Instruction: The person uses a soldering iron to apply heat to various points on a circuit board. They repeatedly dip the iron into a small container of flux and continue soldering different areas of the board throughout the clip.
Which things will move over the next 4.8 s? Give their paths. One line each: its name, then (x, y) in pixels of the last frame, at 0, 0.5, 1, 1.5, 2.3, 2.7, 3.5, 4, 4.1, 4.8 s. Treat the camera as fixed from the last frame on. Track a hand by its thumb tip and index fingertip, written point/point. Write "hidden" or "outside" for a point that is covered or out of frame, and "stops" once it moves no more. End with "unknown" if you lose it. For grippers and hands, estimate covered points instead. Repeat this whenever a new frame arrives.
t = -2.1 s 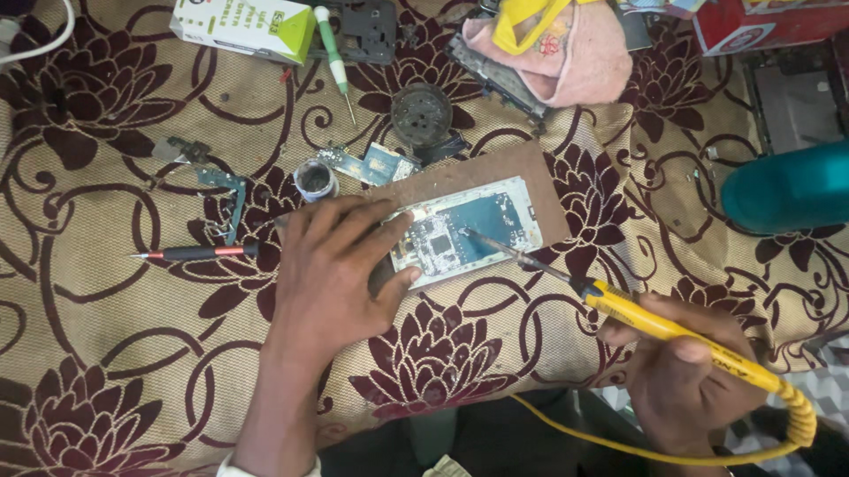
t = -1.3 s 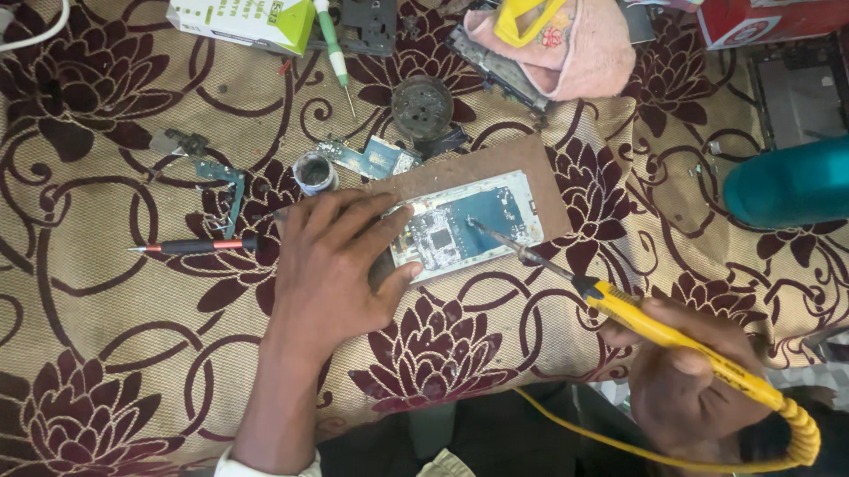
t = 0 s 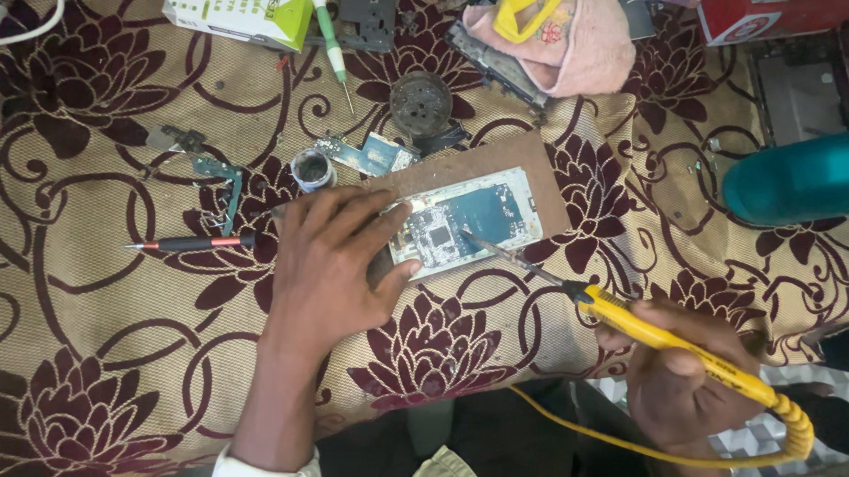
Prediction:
right hand: (689, 373)/(670, 317) (688, 373)/(664, 316) (682, 377)/(661, 321) (679, 373)/(658, 318) (684, 374)/(660, 321) (693, 375)/(666, 325) (672, 378)/(652, 320) (674, 376)/(654, 320) (682, 376)/(660, 321) (683, 373)/(660, 321)

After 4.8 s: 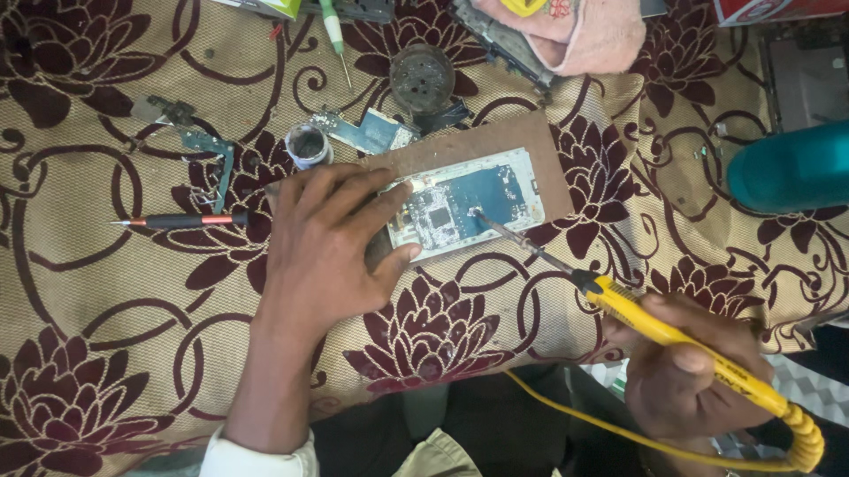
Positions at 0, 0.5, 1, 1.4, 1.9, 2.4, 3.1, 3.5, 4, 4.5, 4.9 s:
yellow soldering iron: (634, 315) (644, 309) (645, 308) (647, 310) (650, 310) (653, 309) (654, 313) (653, 307) (642, 312) (678, 297) (669, 292)
left hand: (414, 251)/(402, 190) (416, 253)/(403, 189) (426, 255)/(404, 192) (443, 274)/(406, 199) (443, 275)/(405, 198) (443, 272)/(406, 199) (441, 272)/(406, 200) (421, 268)/(410, 200) (423, 280)/(413, 204) (424, 276)/(422, 207) (424, 275)/(421, 209)
right hand: (694, 360)/(669, 305) (707, 357)/(675, 307) (709, 352)/(677, 316) (719, 352)/(689, 305) (731, 355)/(693, 314) (727, 353)/(693, 319) (718, 358)/(688, 307) (718, 353)/(685, 309) (713, 361)/(688, 302) (755, 359)/(711, 316) (737, 334)/(702, 297)

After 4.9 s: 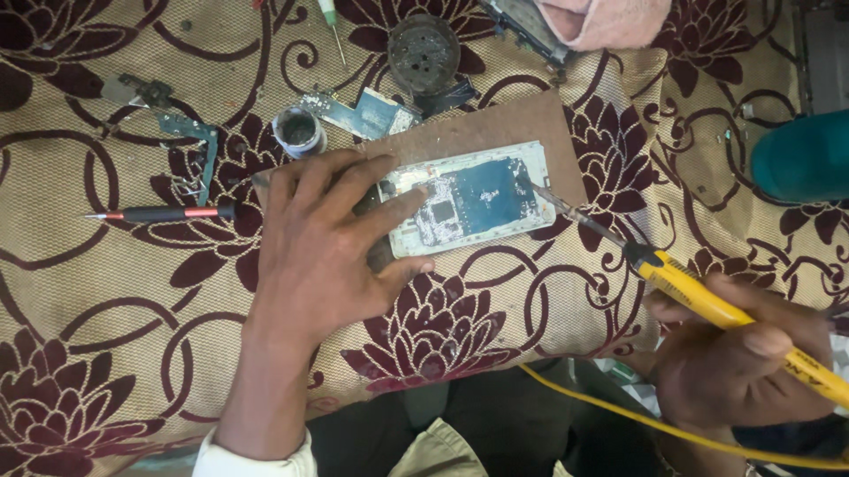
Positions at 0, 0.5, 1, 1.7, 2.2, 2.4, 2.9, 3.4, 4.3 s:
yellow soldering iron: (690, 291) (696, 284) (718, 281) (683, 283) (693, 309) (689, 308) (683, 297) (700, 279) (685, 276)
right hand: (767, 342)/(725, 297) (774, 326)/(721, 293) (797, 327)/(730, 292) (747, 328)/(716, 299) (756, 343)/(731, 330) (763, 336)/(730, 324) (752, 334)/(722, 311) (782, 322)/(731, 291) (749, 309)/(712, 285)

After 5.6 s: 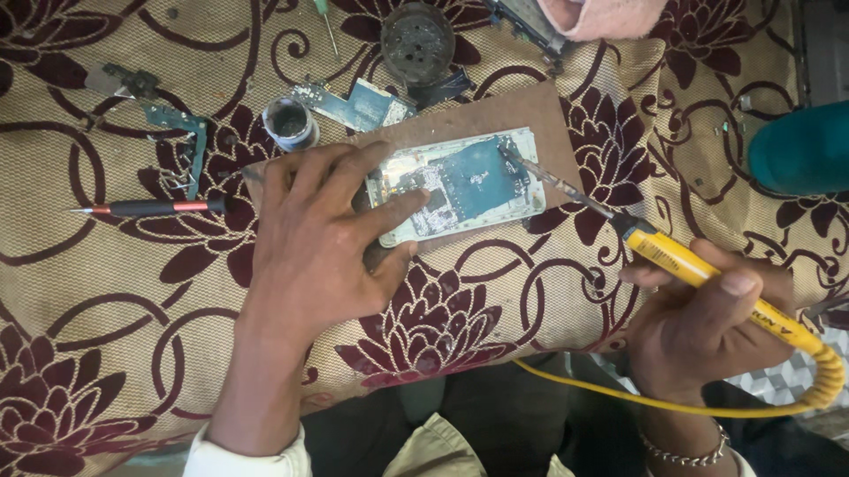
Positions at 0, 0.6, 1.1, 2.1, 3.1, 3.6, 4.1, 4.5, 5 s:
yellow soldering iron: (674, 258) (670, 255) (662, 258) (670, 253) (668, 248) (669, 242) stops
opened white phone with blue circuit board: (455, 187) (455, 186) (453, 183) (446, 203) (452, 205) (456, 204) (460, 217) (452, 195) (453, 206)
left hand: (408, 253)/(420, 202) (410, 250)/(419, 204) (409, 252)/(418, 202) (414, 239)/(402, 189) (421, 248)/(410, 190) (427, 249)/(407, 195) (446, 285)/(405, 203) (417, 252)/(400, 197) (414, 259)/(409, 204)
right hand: (739, 276)/(697, 264) (735, 268)/(692, 254) (716, 274)/(698, 266) (732, 253)/(689, 252) (708, 252)/(685, 231) (692, 244)/(674, 228) (663, 245)/(674, 222) (672, 245)/(681, 222) (672, 247)/(678, 223)

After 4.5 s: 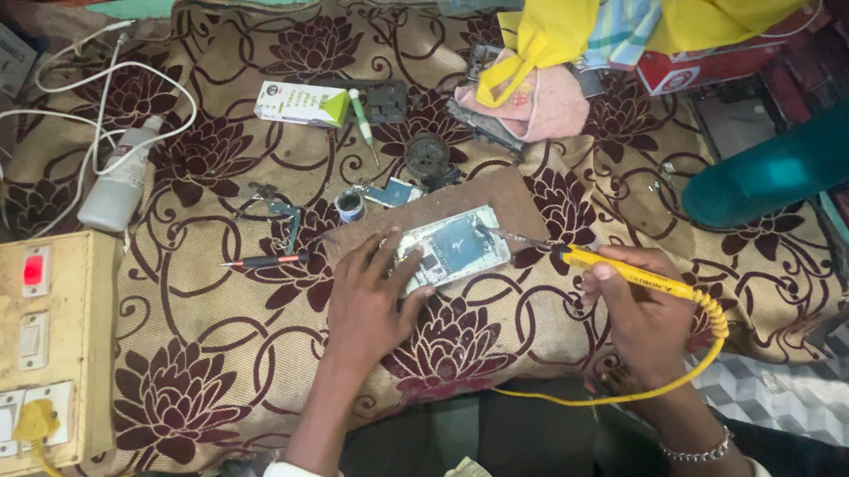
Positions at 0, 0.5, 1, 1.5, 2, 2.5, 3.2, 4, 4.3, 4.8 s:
left hand: (428, 289)/(415, 251) (426, 292)/(421, 256) (425, 292)/(422, 258) (424, 292)/(424, 262) stops
right hand: (601, 268)/(606, 254) (600, 269)/(603, 254) (599, 266)/(600, 252) (600, 264)/(597, 251) (603, 261)/(602, 248) (610, 258)/(605, 248) (608, 249)/(603, 247) (616, 251)/(614, 249) stops

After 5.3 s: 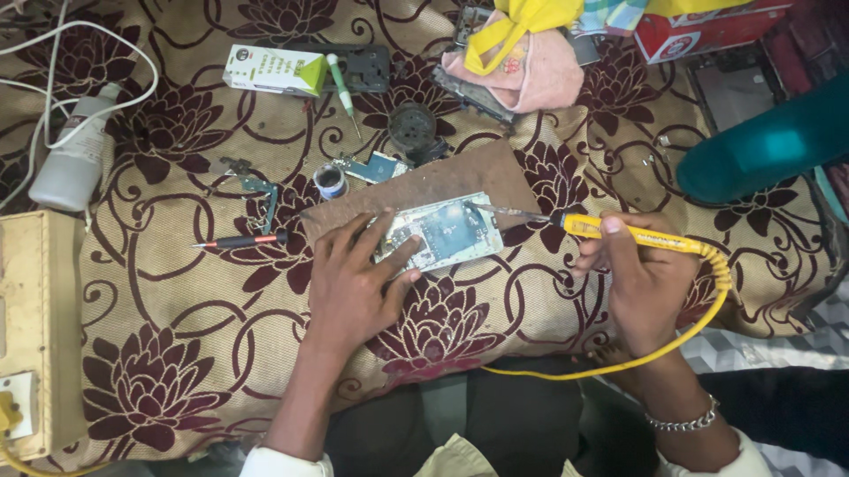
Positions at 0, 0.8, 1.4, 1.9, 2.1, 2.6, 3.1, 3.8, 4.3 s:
yellow soldering iron: (604, 231) (604, 235) (591, 265) (599, 262) stops
right hand: (612, 222)/(605, 223) (614, 226)/(609, 226) (595, 257)/(590, 257) (600, 256)/(600, 252) stops

